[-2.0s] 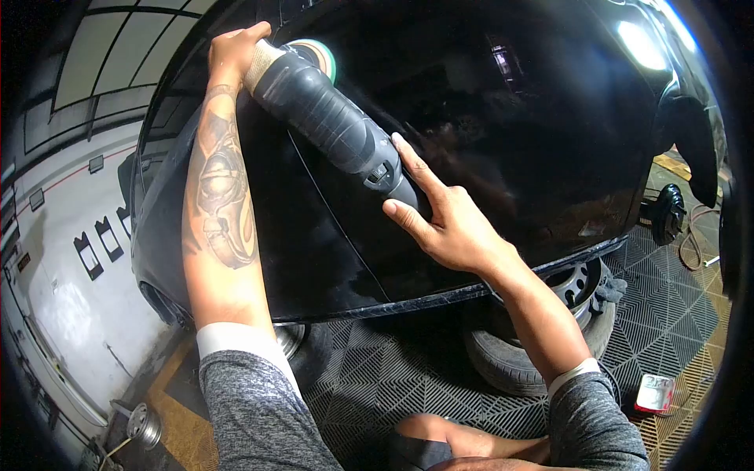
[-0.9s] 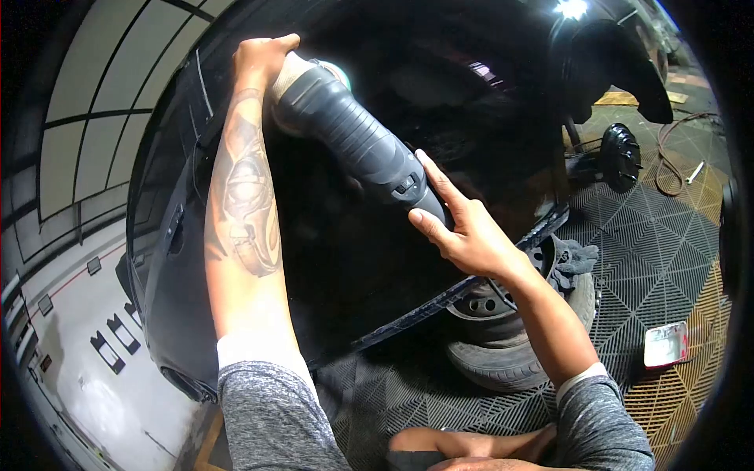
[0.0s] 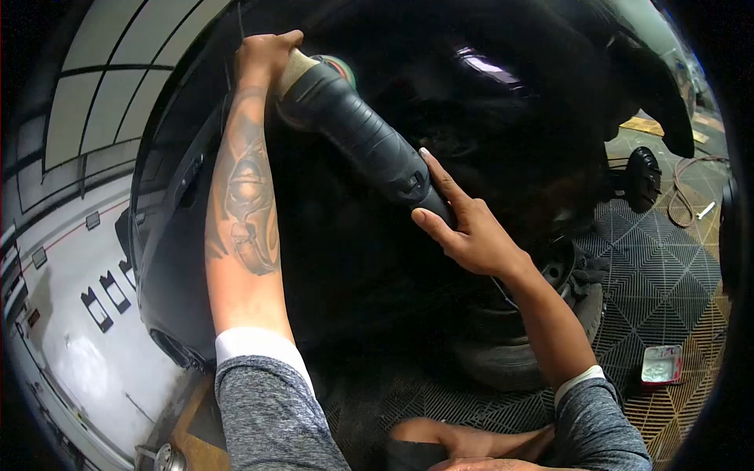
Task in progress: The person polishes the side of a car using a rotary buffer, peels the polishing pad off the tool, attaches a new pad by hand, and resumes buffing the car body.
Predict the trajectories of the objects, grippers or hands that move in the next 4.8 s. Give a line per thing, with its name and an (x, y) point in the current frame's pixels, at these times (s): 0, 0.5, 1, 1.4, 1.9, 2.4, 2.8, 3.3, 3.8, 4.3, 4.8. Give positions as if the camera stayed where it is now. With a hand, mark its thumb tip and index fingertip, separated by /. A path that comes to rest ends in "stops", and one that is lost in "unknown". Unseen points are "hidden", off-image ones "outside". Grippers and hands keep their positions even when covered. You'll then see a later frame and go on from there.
dark gray rotary buffer with green pad: (358, 134) (271, 194) (305, 185) (399, 134) (487, 111) (384, 141) (289, 200) (301, 200) (420, 136) (472, 118) (346, 176)
left hand: (299, 45)/(287, 45) (211, 115)/(211, 121) (239, 93)/(237, 101) (341, 26)/(322, 31) outside (324, 35)/(307, 41) (228, 112)/(226, 121) (242, 109)/(238, 116) (369, 23)/(351, 31) (428, 3)/(404, 9) (282, 71)/(275, 83)
right hand: (417, 215)/(428, 152) (326, 262)/(328, 204) (361, 260)/(366, 195) (454, 228)/(469, 164) (530, 205)/(541, 155) (441, 231)/(453, 166) (345, 273)/(351, 211) (362, 278)/(369, 215) (472, 236)/(489, 172) (514, 220)/(526, 167) (410, 271)/(415, 194)

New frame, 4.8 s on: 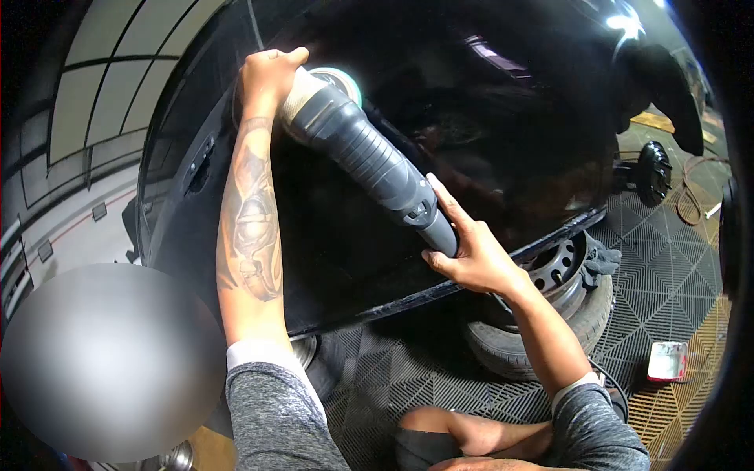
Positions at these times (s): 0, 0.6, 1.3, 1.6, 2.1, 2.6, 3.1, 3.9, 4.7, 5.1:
dark gray rotary buffer with green pad: (365, 154) (285, 220) (429, 141) (496, 120) (502, 124) (372, 167) (300, 225) (454, 152) (496, 132) (363, 173)
left hand: (300, 51)/(291, 64) (225, 143)/(226, 151) (369, 26)/(355, 36) (452, 3)/(432, 8) (464, 5)/(440, 9) (311, 63)/(300, 70) (233, 149)/(232, 156) (402, 34)/(385, 42) (452, 14)/(433, 16) (297, 76)/(288, 83)
right hand: (430, 251)/(436, 174) (365, 297)/(349, 227) (492, 273)/(504, 217) (539, 254)/(548, 206) (538, 251)/(552, 204) (436, 268)/(444, 221) (373, 301)/(374, 255) (500, 267)/(512, 219) (527, 250)/(535, 206) (433, 273)/(438, 222)

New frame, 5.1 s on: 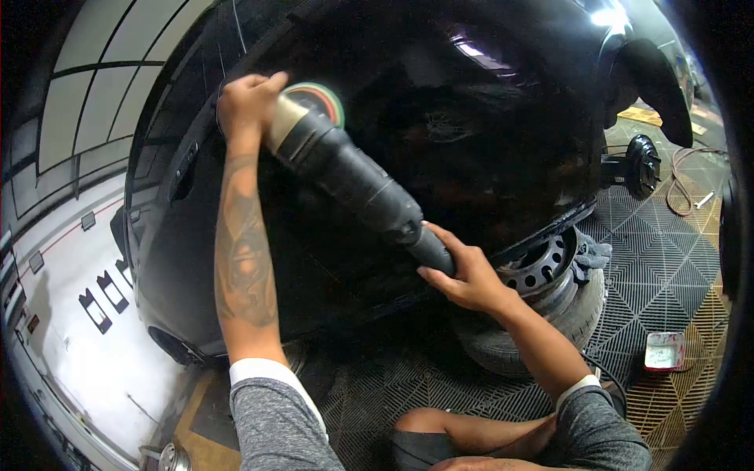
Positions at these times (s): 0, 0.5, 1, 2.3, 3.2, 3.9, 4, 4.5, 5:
dark gray rotary buffer with green pad: (348, 174) (292, 160) (437, 75) (282, 197) (486, 132) (472, 136) (449, 144) (314, 210) (325, 233)
left hand: (280, 78)/(271, 85) (225, 83)/(218, 93) outside (218, 119)/(216, 127) (434, 11)/(416, 19) (434, 19)/(413, 25) (404, 30)/(383, 39) (247, 123)/(243, 132) (261, 139)/(256, 149)
right hand: (422, 273)/(425, 222) (368, 247)/(373, 193) (508, 182)/(508, 138) (368, 289)/(355, 234) (523, 261)/(534, 210) (508, 250)/(517, 189) (493, 256)/(499, 192) (393, 293)/(386, 224) (396, 316)/(401, 252)

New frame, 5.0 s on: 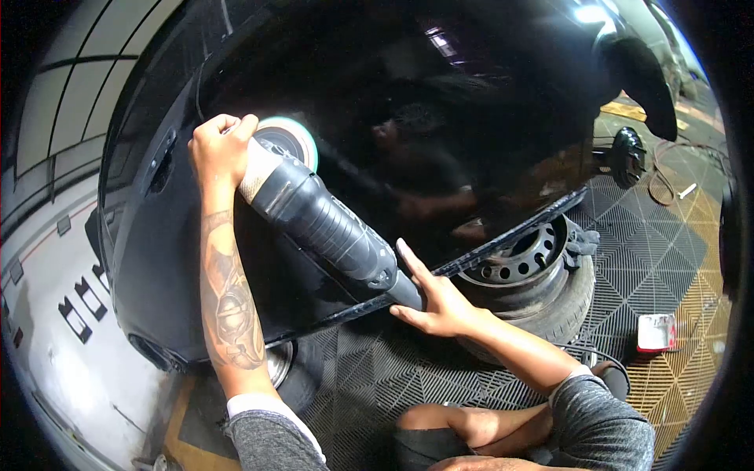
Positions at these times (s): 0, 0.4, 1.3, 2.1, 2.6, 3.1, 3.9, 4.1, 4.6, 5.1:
dark gray rotary buffer with green pad: (322, 221) (417, 172) (500, 134) (302, 225) (346, 216) (481, 159) (470, 161) (405, 184) (296, 241) (380, 205)
left hand: (249, 118)/(242, 130) (352, 48)/(334, 60) (486, 23)/(459, 21) (227, 135)/(220, 142) (277, 109)/(266, 122) (449, 34)/(425, 39) (448, 50)/(429, 48) (357, 70)/(340, 75) (222, 158)/(216, 162) (317, 97)/(303, 105)
right hand: (399, 309)/(404, 240) (471, 285)/(477, 228) (519, 254)/(534, 193) (385, 303)/(372, 234) (414, 308)/(417, 253) (507, 261)/(528, 203) (498, 265)/(514, 203) (460, 281)/(468, 211) (372, 307)/(366, 242) (440, 294)/(453, 232)

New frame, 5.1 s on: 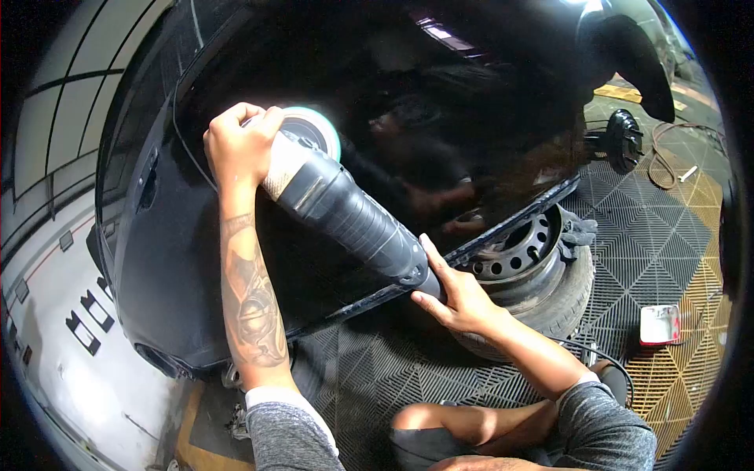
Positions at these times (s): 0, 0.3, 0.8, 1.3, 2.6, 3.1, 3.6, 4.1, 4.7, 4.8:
dark gray rotary buffer with green pad: (345, 212) (420, 176) (507, 135) (382, 190) (417, 195) (522, 132) (473, 166) (299, 239) (286, 201) (316, 187)
left hand: (273, 108)/(263, 117) (362, 51)/(342, 61) (487, 21)/(463, 16) (327, 76)/(309, 82) (355, 77)/(337, 84) (513, 19)/(485, 14) (446, 46)/(422, 44) (228, 156)/(220, 162) (211, 108)/(207, 118) (240, 83)/(233, 95)
right hand: (416, 298)/(427, 234) (470, 273)/(488, 207) (519, 240)/(544, 187) (448, 286)/(450, 219) (474, 291)/(477, 219) (538, 249)/(548, 186) (503, 275)/(499, 236) (395, 308)/(378, 254) (381, 296)/(376, 233) (405, 287)/(405, 226)

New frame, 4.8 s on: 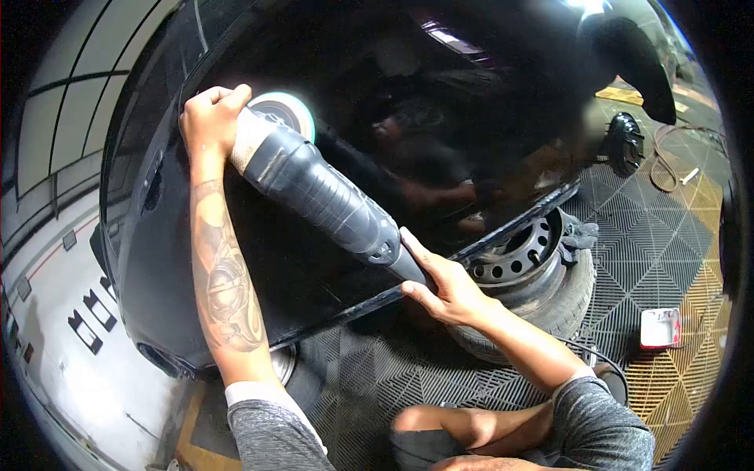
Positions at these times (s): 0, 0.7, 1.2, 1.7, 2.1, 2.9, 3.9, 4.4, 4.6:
dark gray rotary buffer with green pad: (318, 192) (516, 105) (447, 146) (284, 207) (279, 243) (501, 118) (306, 232) (305, 256) (337, 236)
left hand: (244, 89)/(237, 100) outside (410, 25)/(392, 24) (212, 115)/(206, 126) (202, 161)/(200, 169) (470, 3)/(444, 4) (236, 138)/(226, 145) (229, 167)/(225, 175) (263, 132)/(255, 146)
right hand: (405, 290)/(406, 230) (544, 223)/(552, 180) (488, 268)/(499, 197) (376, 291)/(359, 215) (362, 320)/(359, 259) (533, 241)/(550, 189) (391, 305)/(380, 236) (378, 328)/(378, 271) (406, 318)/(413, 258)

